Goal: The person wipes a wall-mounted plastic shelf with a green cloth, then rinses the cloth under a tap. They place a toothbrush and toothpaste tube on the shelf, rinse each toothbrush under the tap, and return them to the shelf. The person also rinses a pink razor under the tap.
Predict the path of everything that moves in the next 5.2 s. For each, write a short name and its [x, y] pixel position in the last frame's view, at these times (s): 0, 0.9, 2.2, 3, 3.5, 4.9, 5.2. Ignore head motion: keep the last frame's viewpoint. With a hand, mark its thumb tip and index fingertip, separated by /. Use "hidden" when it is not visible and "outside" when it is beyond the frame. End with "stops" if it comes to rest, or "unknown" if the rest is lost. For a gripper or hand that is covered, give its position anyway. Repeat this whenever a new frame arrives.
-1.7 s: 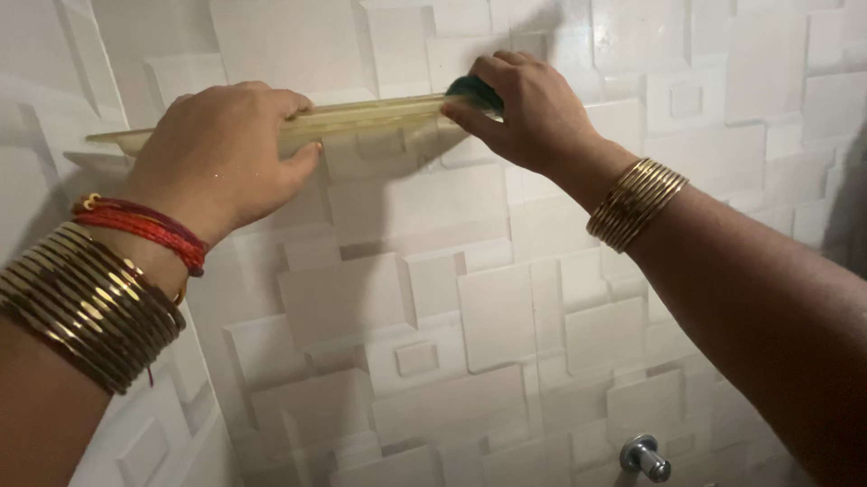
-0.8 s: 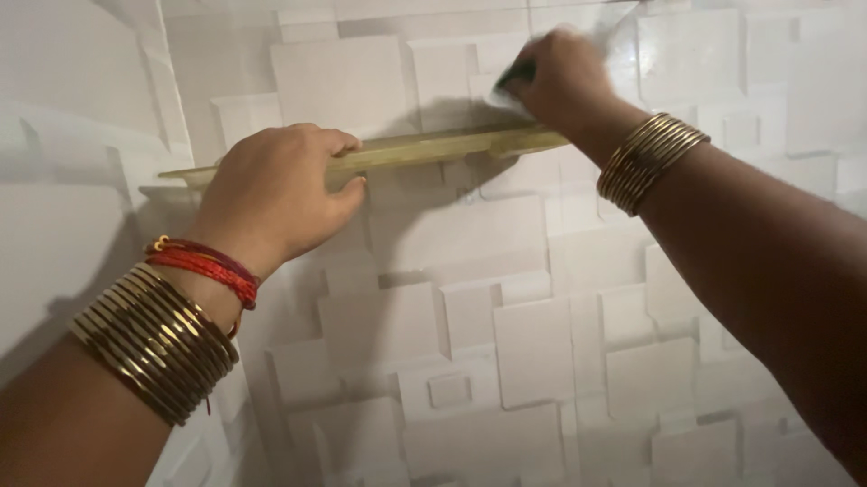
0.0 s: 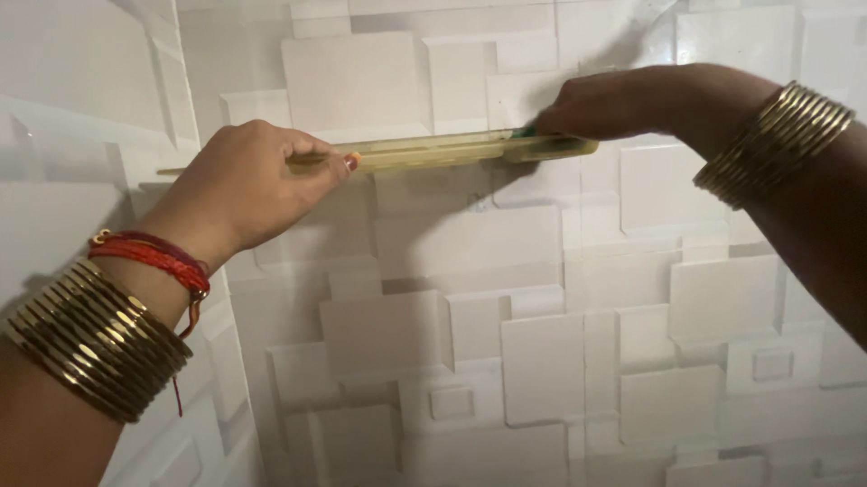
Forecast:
green scrub cloth: [523, 133] [611, 126] hidden [273, 155] [204, 158] [296, 128] [287, 154]
left hand: [346, 166]/[333, 167] [350, 168]/[326, 170] [266, 43]/[276, 112] [187, 67]/[191, 128] [118, 54]/[180, 109] [245, 149]/[235, 176] [216, 120]/[214, 143]
right hand: [538, 131]/[545, 146] [552, 142]/[544, 136] [328, 146]/[325, 152] [285, 139]/[310, 144] [236, 155]/[253, 160] [307, 97]/[296, 101] [288, 136]/[275, 145]

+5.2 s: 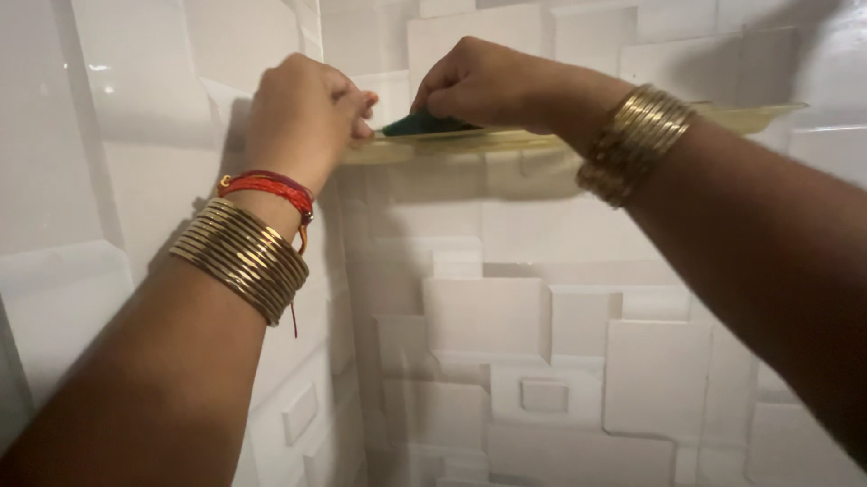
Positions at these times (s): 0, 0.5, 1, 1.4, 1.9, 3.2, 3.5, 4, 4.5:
green scrub cloth: [425, 126] [488, 117] [538, 119] [513, 134] [639, 110] [716, 124] [683, 119] [673, 126] [707, 119]
left hand: [371, 93]/[367, 114] [350, 89]/[356, 112] [352, 99]/[364, 101] [467, 101]/[468, 99] [459, 128]/[467, 123] [552, 126]/[547, 126] [547, 135]/[530, 148] [546, 139]/[524, 147] [561, 127]/[548, 134]
right hand: [428, 108]/[415, 118] [496, 147]/[500, 136] [533, 152]/[552, 139] [536, 165]/[523, 135] [638, 144]/[659, 116] [712, 167]/[740, 150] [687, 169]/[703, 144] [683, 174]/[678, 142] [712, 159]/[711, 139]

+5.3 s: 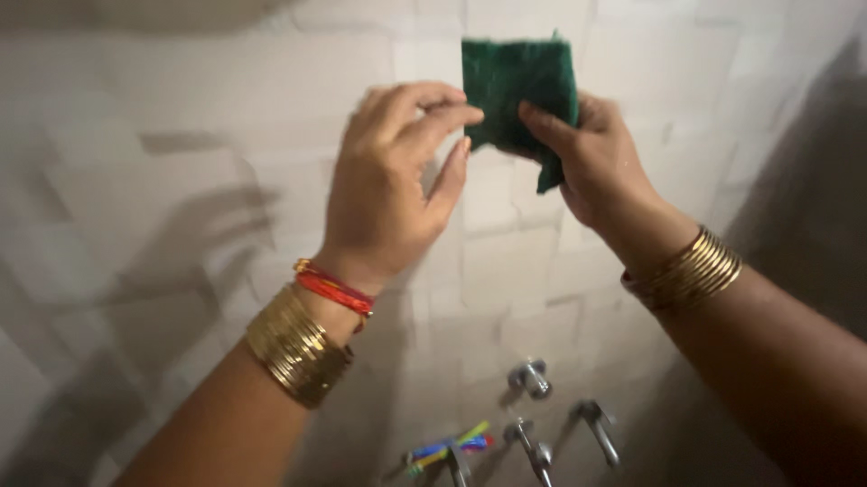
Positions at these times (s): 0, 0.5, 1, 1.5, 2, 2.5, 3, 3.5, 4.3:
green scrub cloth: [519, 97] [547, 351] [573, 441] outside outside outside hidden hidden hidden
left hand: [464, 147]/[472, 121] [524, 361]/[527, 342] [533, 403]/[535, 372] [558, 419]/[564, 409] [555, 466]/[550, 449] [552, 440]/[524, 452] [529, 486]/outside outside outside
right hand: [526, 107]/[511, 100] [547, 351]/[536, 347] [582, 440]/[574, 435] outside [564, 479]/[548, 483] outside outside [535, 483]/outside outside

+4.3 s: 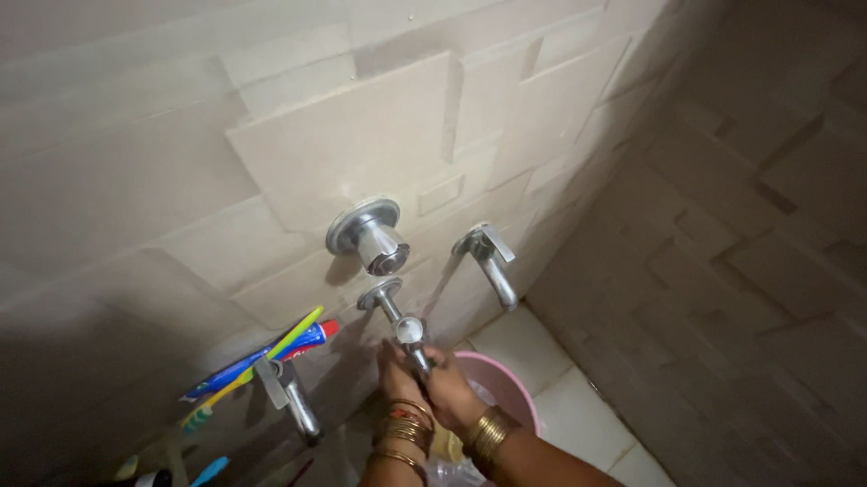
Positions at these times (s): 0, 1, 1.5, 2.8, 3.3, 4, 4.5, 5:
left hand: [382, 343]/[398, 341] [372, 359]/[399, 352] [408, 301]/[399, 295] [429, 281]/[417, 248] unknown
right hand: [411, 357]/[401, 359] [404, 374]/[397, 363] [395, 346]/[384, 340] [419, 238]/[407, 251] unknown

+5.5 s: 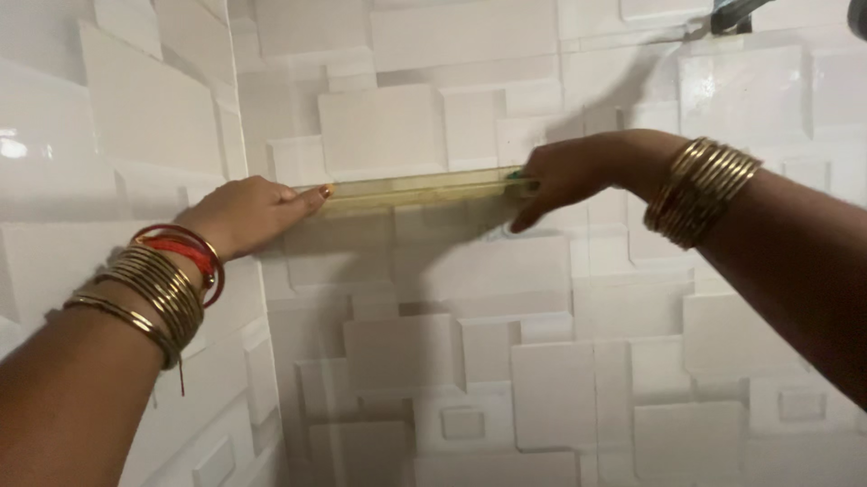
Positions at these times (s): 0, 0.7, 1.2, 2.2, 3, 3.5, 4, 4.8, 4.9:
green scrub cloth: [518, 177] [537, 174] [525, 164] [251, 203] [279, 200] [275, 180] [316, 203] [359, 208] [360, 210]
left hand: [326, 193]/[305, 215] [328, 189]/[305, 212] [327, 187]/[284, 233] [200, 138]/[234, 153] [190, 127]/[231, 158] [192, 128]/[233, 159] [224, 113]/[224, 124] [285, 177]/[284, 202] [285, 176]/[283, 202]
right hand: [517, 227]/[528, 215] [541, 215]/[536, 188] [510, 168]/[508, 168] [281, 209]/[259, 195] [282, 213]/[287, 209] [315, 238]/[256, 213] [303, 228]/[245, 210] [421, 230]/[379, 211] [418, 232]/[384, 212]

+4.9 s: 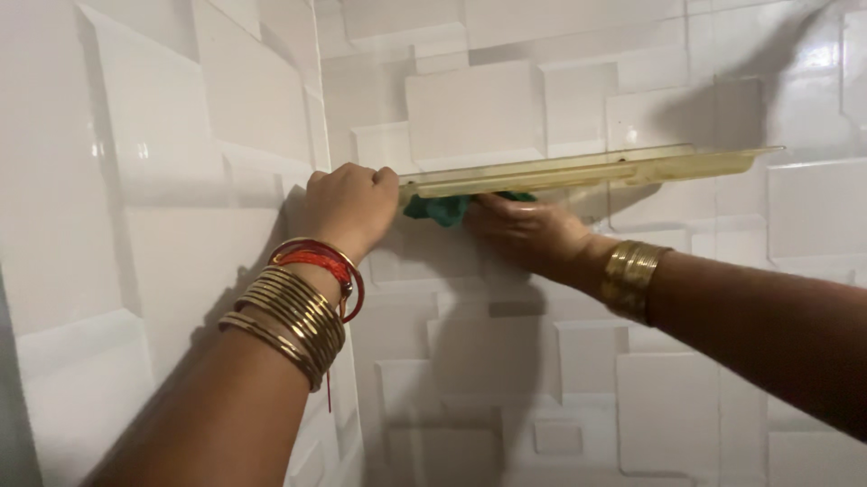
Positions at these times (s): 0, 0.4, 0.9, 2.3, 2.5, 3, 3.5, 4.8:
green scrub cloth: [447, 208] [480, 211] [475, 210] [770, 160] [761, 167] [646, 196] [636, 178] [376, 220]
left hand: [381, 173]/[374, 200] [384, 175]/[374, 206] [384, 174]/[382, 201] [385, 178]/[369, 229] [382, 179]/[367, 226] [382, 180]/[366, 216] [383, 180]/[373, 212] [346, 136]/[356, 151]
right hand: [508, 233]/[472, 211] [551, 224]/[505, 213] [544, 245]/[502, 223] [794, 155]/[733, 121] [763, 159]/[704, 129] [668, 171]/[624, 142] [654, 150]/[628, 146] [399, 223]/[388, 204]

